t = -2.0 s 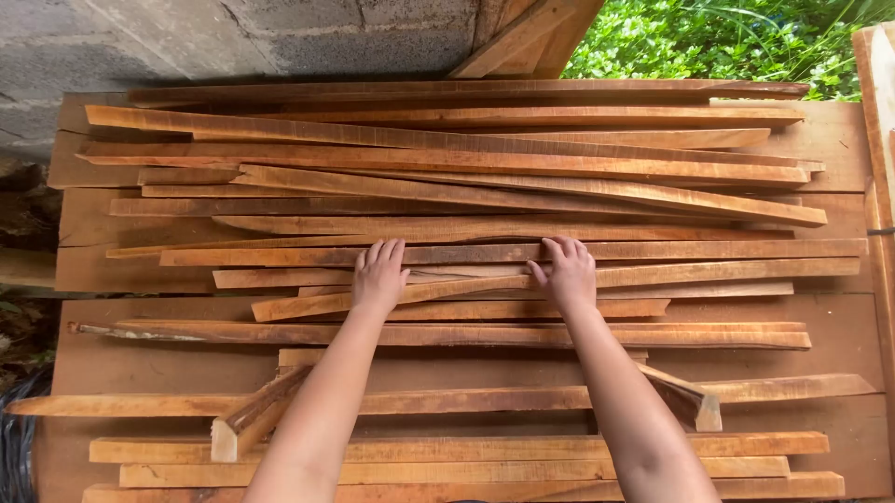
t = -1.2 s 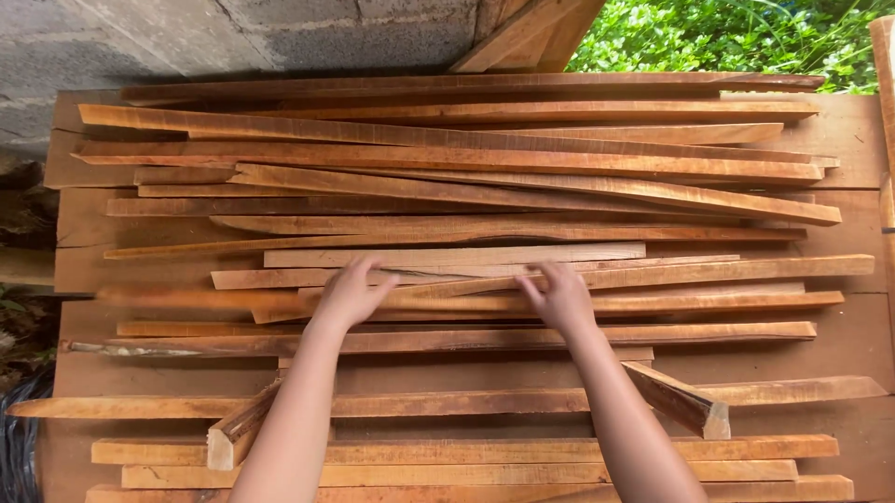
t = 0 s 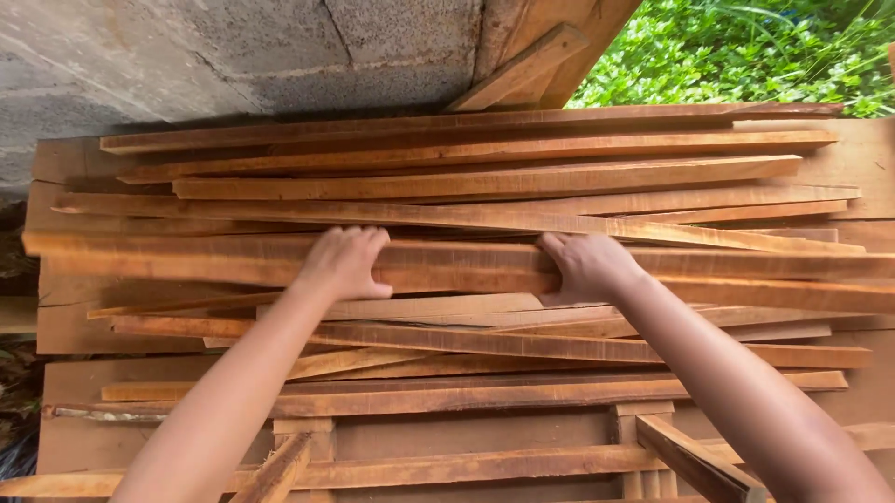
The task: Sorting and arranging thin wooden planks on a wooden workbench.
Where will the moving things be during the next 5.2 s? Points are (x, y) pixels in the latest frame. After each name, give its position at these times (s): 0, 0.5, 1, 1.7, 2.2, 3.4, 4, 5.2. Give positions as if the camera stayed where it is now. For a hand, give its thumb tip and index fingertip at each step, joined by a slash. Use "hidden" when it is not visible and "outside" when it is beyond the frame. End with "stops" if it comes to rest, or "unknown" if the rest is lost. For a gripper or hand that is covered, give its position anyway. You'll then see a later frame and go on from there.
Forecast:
pale plank with tapered bark tip: (473, 124) (473, 124) (476, 124) (476, 276) (488, 270) stops
reddish tapered plank: (482, 152) (482, 152) (478, 137) (476, 296) (486, 308) stops
orange plank with dark stain: (468, 279) (528, 326) stops
light yellow square-cut plank: (489, 182) (489, 182) (489, 182) (489, 182) (494, 192) outside outside outside
left hand: (388, 290)/(379, 244) (370, 174)/(353, 135) (363, 152)/(351, 118) (375, 261)/(362, 244) (375, 197)/(359, 178) outside outside outside
right hand: (546, 302)/(556, 257) (569, 165)/(586, 120) (569, 144)/(579, 108) (578, 264)/(584, 243) (559, 202)/(569, 174) outside outside outside

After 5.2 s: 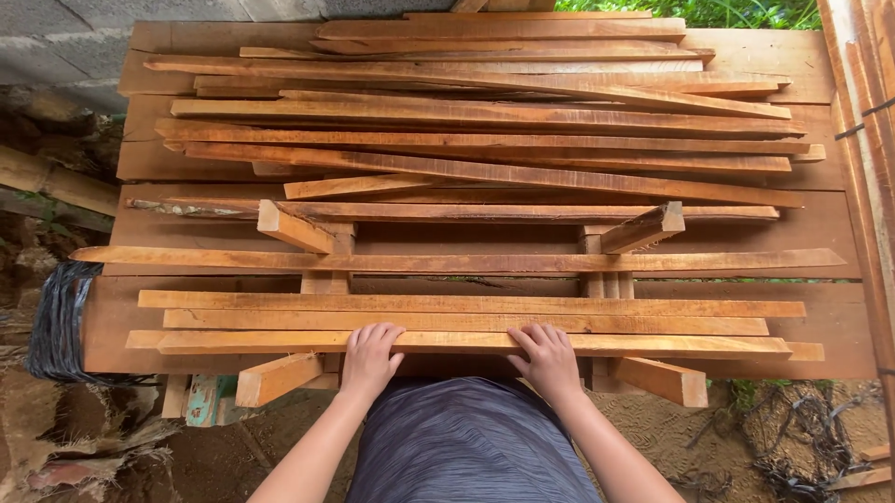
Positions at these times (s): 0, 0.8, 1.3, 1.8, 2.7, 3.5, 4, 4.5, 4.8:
long plank with pointed ends: (461, 263) (461, 263) (461, 263) (461, 263) (461, 263) (450, 266) (447, 312) (452, 318) (451, 320)
left hand: (402, 357)/(401, 332) (440, 355)/(443, 333) (443, 340)/(448, 330) (441, 345)/(447, 332) (444, 339)/(448, 330) (416, 283)/(414, 259) (411, 330)/(410, 308) (416, 338)/(410, 313) (415, 338)/(409, 317)
right hand: (508, 358)/(510, 332) (474, 350)/(481, 327) (438, 308)/(473, 301) (442, 313)/(471, 304) (443, 311)/(471, 309) (487, 281)/(488, 258) (487, 331)/(491, 310) stops

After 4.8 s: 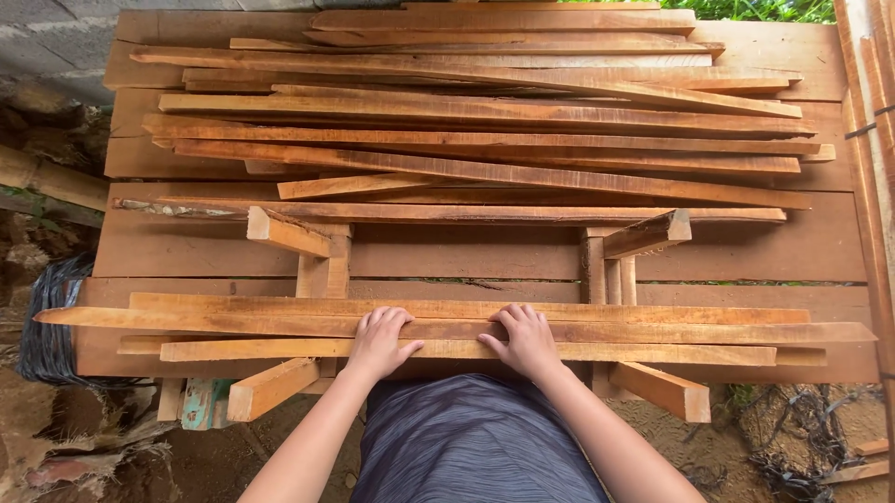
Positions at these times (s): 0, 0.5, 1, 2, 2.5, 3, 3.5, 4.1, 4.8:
long plank with pointed ends: (454, 330) (455, 329) (455, 322) (452, 330) (448, 348) (454, 349) (453, 348) (448, 351) (455, 278)
left hand: (417, 345)/(411, 322) (418, 347)/(412, 324) (420, 348)/(414, 310) (420, 352)/(413, 303) (409, 359)/(412, 334) (410, 363)/(415, 333) (417, 363)/(413, 344) (418, 364)/(414, 342) (425, 293)/(426, 270)
right hand: (484, 337)/(492, 321) (477, 343)/(492, 327) (473, 336)/(480, 314) (474, 345)/(475, 322) (472, 363)/(474, 338) (484, 366)/(481, 338) (476, 364)/(479, 346) (471, 365)/(473, 339) (475, 295)/(477, 272)

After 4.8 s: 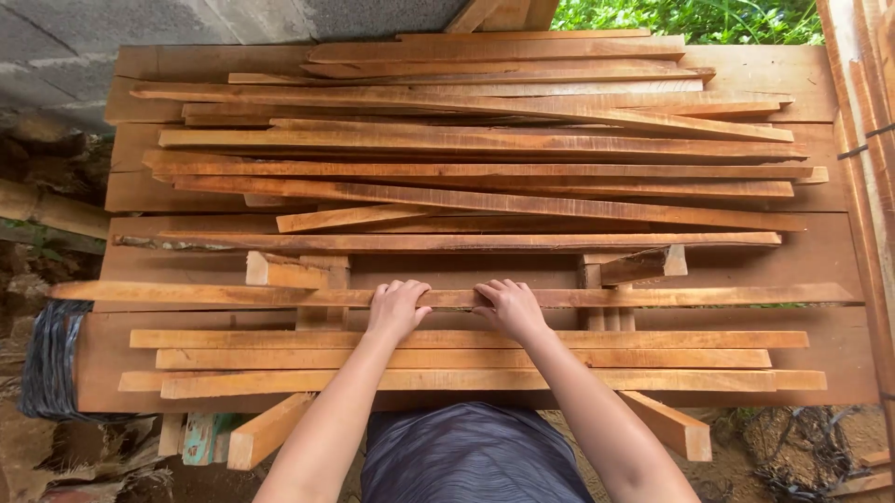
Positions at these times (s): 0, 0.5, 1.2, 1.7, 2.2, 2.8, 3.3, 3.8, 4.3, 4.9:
reddish tapered plank: (480, 169) (480, 169) (486, 173) (463, 345) (478, 369) (477, 376) (482, 368) stops
left hand: (427, 312)/(427, 289) (440, 299)/(434, 284) (404, 198)/(402, 172) (401, 367)/(382, 332) (404, 375)/(399, 351) (450, 391)/(425, 333) (450, 387)/(430, 332) (450, 383)/(430, 330) (451, 407)/(444, 346) (448, 396)/(453, 346)
right hand: (477, 313)/(478, 290) (490, 240)/(489, 223) (529, 199)/(531, 169) (516, 361)/(545, 331) (504, 377)/(512, 358) (501, 379)/(509, 359) (503, 378)/(516, 357) (494, 366)/(499, 349) (473, 355)/(483, 332) (453, 356)/(492, 339)

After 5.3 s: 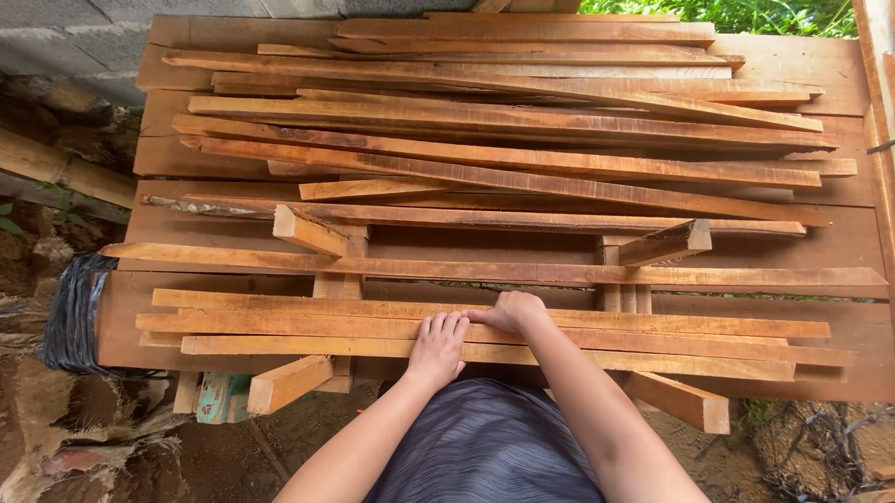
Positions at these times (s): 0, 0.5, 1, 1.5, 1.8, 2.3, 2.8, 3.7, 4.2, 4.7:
pale plank with tapered bark tip: (508, 120) (508, 120) (508, 120) (498, 135) (503, 116) (485, 297) (498, 310) (495, 319) (480, 321) (484, 319)
left hand: (456, 360)/(464, 321) (467, 363)/(462, 324) (474, 258)/(471, 261) (438, 149)/(436, 131) (431, 132)/(429, 112) (421, 311)/(409, 285) (428, 320)/(427, 299) (436, 342)/(424, 305) (440, 347)/(420, 309) (441, 349)/(420, 308)
right hand: (461, 317)/(505, 313) (464, 313)/(497, 317) (500, 244)/(504, 241) (545, 157)/(550, 137) (545, 139)/(564, 123) (537, 310)/(562, 304) (520, 322)/(540, 305) (509, 333)/(519, 304) (505, 335)/(523, 315) (501, 331)/(515, 310)

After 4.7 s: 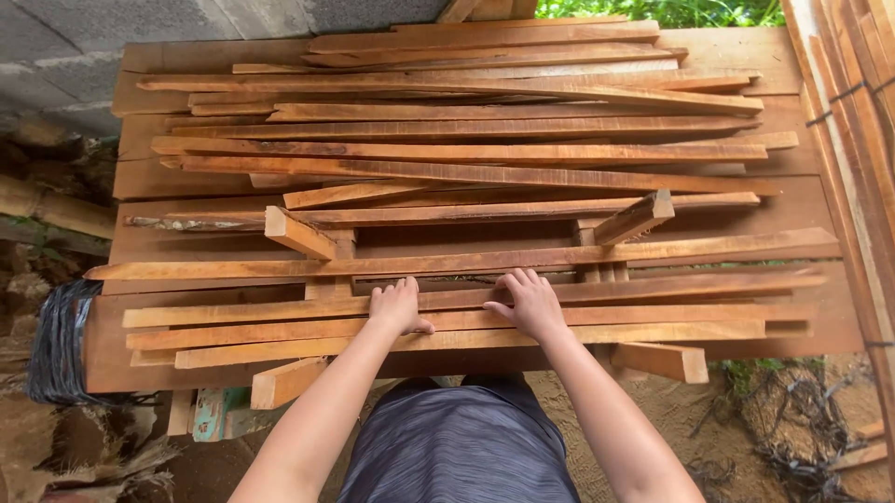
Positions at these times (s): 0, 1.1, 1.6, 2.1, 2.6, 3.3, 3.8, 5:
orange plank with dark stain: (461, 152) (461, 152) (461, 152) (461, 152) (461, 152) (461, 152) (465, 155) (474, 263)
left hand: (434, 332)/(411, 296) (437, 352)/(422, 289) (431, 358)/(435, 295) (426, 350)/(439, 289) (432, 353)/(441, 289) (440, 224)/(434, 211) (400, 162)/(387, 152) (413, 282)/(394, 257)
right hand: (490, 308)/(501, 286) (455, 304)/(485, 297) (447, 309)/(481, 302) (449, 303)/(483, 300) (449, 304)/(483, 301) (496, 214)/(501, 206) (515, 167)/(520, 151) (543, 283)/(546, 253)

